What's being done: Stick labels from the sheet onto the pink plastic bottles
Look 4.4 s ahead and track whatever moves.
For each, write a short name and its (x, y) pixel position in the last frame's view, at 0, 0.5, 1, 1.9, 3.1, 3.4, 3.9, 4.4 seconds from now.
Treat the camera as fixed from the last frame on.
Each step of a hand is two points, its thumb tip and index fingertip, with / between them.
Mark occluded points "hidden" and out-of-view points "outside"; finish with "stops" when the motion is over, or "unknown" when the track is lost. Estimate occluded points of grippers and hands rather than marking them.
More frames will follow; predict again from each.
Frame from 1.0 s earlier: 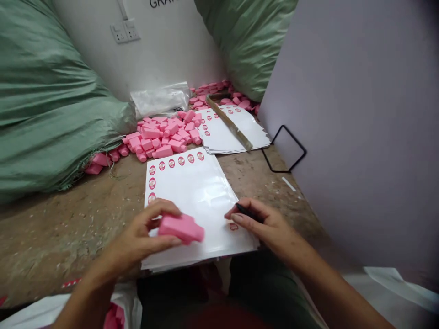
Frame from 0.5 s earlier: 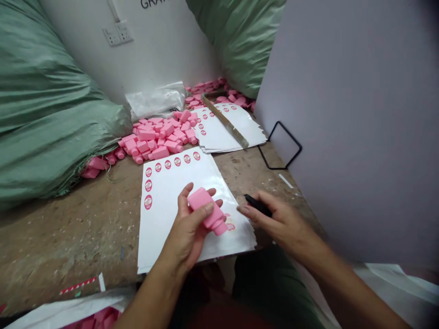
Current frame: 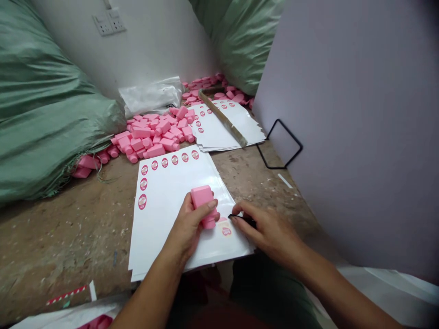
pink plastic bottle: (204, 206) (204, 206) (219, 222) (226, 252) (198, 211) (198, 211) (202, 212) (212, 232)
pink and cream bottle label: (225, 228) (225, 228) (225, 228) (225, 228) (225, 228) (225, 228) (234, 226) (215, 228)
left hand: (218, 201)/(209, 193) (216, 200)/(209, 193) (226, 235)/(224, 218) (224, 274)/(234, 234) (209, 202)/(207, 199) (209, 203)/(207, 198) (213, 202)/(210, 192) (196, 205)/(211, 199)
right hand: (237, 217)/(234, 218) (235, 216)/(234, 219) (235, 217)/(235, 220) (235, 214)/(236, 218) (230, 213)/(236, 216) (226, 214)/(233, 217) (240, 209)/(241, 211) (223, 212)/(215, 201)

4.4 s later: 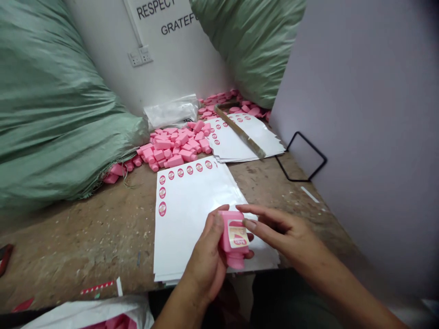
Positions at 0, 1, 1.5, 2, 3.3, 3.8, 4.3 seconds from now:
pink plastic bottle: (234, 239) (232, 237) (232, 251) hidden hidden hidden hidden
small black picking tool: hidden (269, 225) (264, 214) (273, 222) (280, 212) (287, 147) (264, 149)
pink and cream bottle label: (237, 235) (235, 230) (232, 244) hidden hidden hidden hidden
nearly empty white label sheet: (201, 213) (201, 213) (201, 213) (201, 213) (210, 218) (217, 154) (214, 169)
left hand: (218, 212)/(232, 207) (244, 231)/(233, 210) (256, 258)/(237, 220) (105, 301)/(101, 265) (169, 273)/(166, 246) (158, 193)/(166, 188) (195, 168)/(192, 158)
right hand: (244, 220)/(235, 209) (244, 217)/(235, 207) (244, 213)/(243, 201) (259, 220)/(259, 223) (266, 214)/(265, 211) (268, 150)/(274, 153) (260, 148)/(263, 148)

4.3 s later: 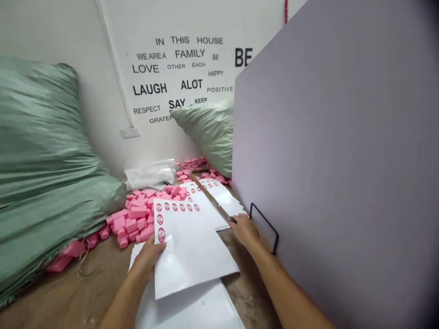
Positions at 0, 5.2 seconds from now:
nearly empty white label sheet: (190, 245) (210, 195)
long flat hooked stick: (212, 199) (83, 246)
left hand: (171, 244)/(168, 231) outside
right hand: (229, 220)/(232, 219) (116, 252)/(113, 252)

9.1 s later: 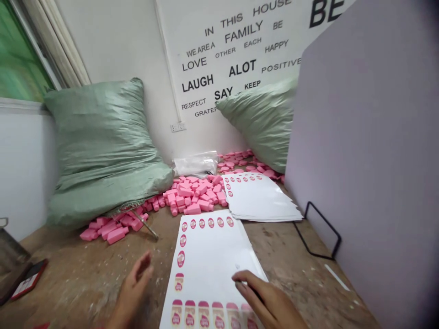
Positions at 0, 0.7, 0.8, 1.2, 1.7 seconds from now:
stack of white label sheets: (211, 272) (222, 282) (223, 280) (224, 277) (226, 278)
left hand: (154, 265)/(149, 253) (183, 293)/(179, 269) (184, 294)/(179, 270) (189, 292)/(180, 267) (185, 286)/(180, 265)

